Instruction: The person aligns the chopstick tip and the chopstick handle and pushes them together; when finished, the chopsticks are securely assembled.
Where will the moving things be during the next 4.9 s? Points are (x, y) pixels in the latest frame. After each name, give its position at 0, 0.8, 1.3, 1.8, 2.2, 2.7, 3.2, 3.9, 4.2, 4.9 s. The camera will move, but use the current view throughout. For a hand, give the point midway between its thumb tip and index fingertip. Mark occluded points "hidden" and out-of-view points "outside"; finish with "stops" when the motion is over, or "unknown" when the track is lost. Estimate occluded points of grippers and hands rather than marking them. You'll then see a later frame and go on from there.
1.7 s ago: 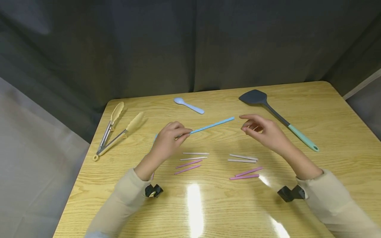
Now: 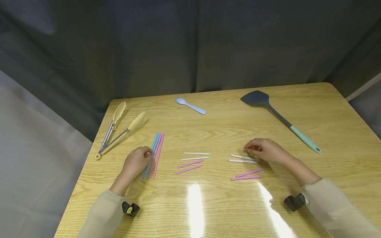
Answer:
white chopstick tip: (197, 153) (197, 153) (203, 154) (203, 152) (203, 152) (202, 146) (199, 136) (200, 128) (202, 127) (208, 125)
white chopstick handle: (244, 157) (244, 157) (239, 156) (240, 154) (241, 152) (242, 148) (247, 143) (246, 136) (245, 133) (241, 129)
left hand: (159, 154) (204, 152) (208, 153) (209, 151) (208, 150) (207, 146) (205, 136) (205, 130) (207, 128) (211, 126)
right hand: (251, 149) (246, 153) (243, 155) (244, 155) (247, 153) (247, 149) (246, 142) (245, 136) (245, 134) (242, 129)

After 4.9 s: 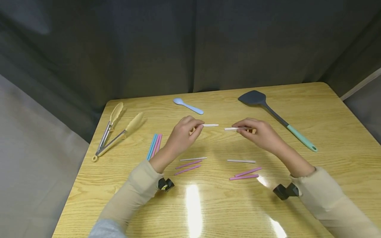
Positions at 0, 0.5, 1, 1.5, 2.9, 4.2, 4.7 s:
white chopstick tip: (206, 125) (208, 127) (210, 128) (211, 130) (212, 132) (211, 134) (198, 139)
white chopstick handle: (239, 129) (237, 127) (238, 128) (238, 130) (238, 132) (236, 131) (221, 130)
left hand: (209, 126) (211, 128) (213, 129) (215, 131) (215, 134) (214, 136) (199, 142)

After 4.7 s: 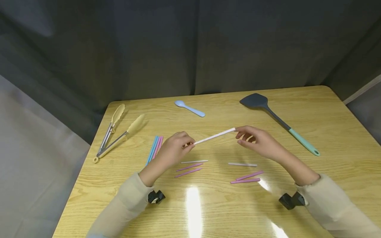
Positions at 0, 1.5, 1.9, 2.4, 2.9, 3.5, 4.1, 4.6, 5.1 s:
white chopstick tip: (199, 142) (144, 162) (144, 163) stops
white chopstick handle: (223, 133) (151, 145) stops
white chopstick tip: (194, 161) (194, 161) (194, 161) (194, 161) (201, 161) (201, 160) (199, 144) (201, 132) (203, 128)
white chopstick handle: (242, 165) (242, 165) (242, 165) (242, 165) (243, 165) (244, 164) (248, 149) (247, 137) (245, 131)
left hand: (200, 145) (151, 160) (173, 152) (202, 158) (204, 161) (204, 159) (205, 144) (206, 132) (206, 127)
right hand: (239, 135) (243, 162) (242, 162) (243, 163) (245, 164) (246, 164) (250, 149) (248, 137) (245, 130)

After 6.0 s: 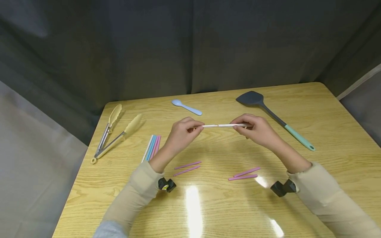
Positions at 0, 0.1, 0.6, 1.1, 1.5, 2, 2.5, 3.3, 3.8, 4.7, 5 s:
white chopstick tip: (205, 126) (206, 126) (207, 127) (208, 129) (208, 130) (208, 129) (206, 134) (152, 136) (140, 154) (139, 166) (139, 166)
white chopstick handle: (233, 125) (233, 125) (233, 126) (235, 128) (235, 130) (236, 130) (233, 131) (164, 119) (148, 138) (148, 143) (148, 143)
left hand: (209, 127) (209, 127) (211, 129) (213, 130) (213, 132) (214, 132) (210, 136) (158, 141) (147, 155) (148, 157) (165, 154)
right hand: (237, 126) (237, 126) (236, 128) (237, 130) (238, 131) (237, 130) (236, 129) (246, 153) (245, 165) (245, 170) (244, 171)

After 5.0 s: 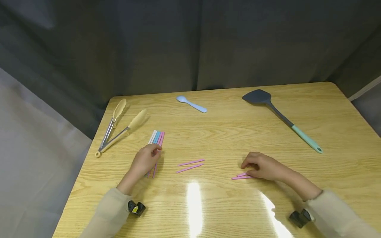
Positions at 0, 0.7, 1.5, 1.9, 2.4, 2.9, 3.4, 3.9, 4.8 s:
pink chopstick tip: (191, 163) (198, 163) (198, 161) (198, 153) (197, 141) (200, 132) (203, 127) (206, 125) (211, 128)
pink chopstick handle: (243, 175) (247, 174) (251, 171) (252, 159) (250, 146) (249, 136) (247, 130) (246, 128) (242, 129)
left hand: (168, 152) (202, 162) (203, 158) (204, 152) (204, 141) (205, 132) (206, 126) (210, 125) (215, 128)
right hand: (248, 171) (249, 171) (251, 168) (251, 157) (247, 144) (245, 135) (246, 129) (245, 127) (241, 128)

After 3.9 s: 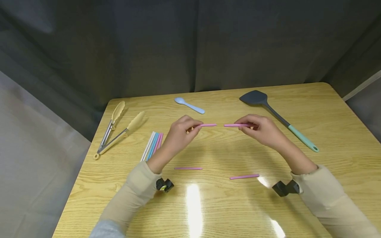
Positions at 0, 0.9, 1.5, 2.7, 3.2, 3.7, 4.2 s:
pink chopstick tip: (204, 125) (208, 128) (209, 128) (205, 138) (160, 134) (134, 152) (137, 158)
pink chopstick handle: (239, 125) (236, 127) (236, 127) (232, 134) (177, 121) (146, 136) (146, 141)
left hand: (208, 126) (213, 128) (214, 129) (206, 138) (165, 136) (142, 150) (143, 157)
right hand: (242, 127) (238, 128) (237, 128) (236, 134) (248, 163) (247, 174) (248, 175)

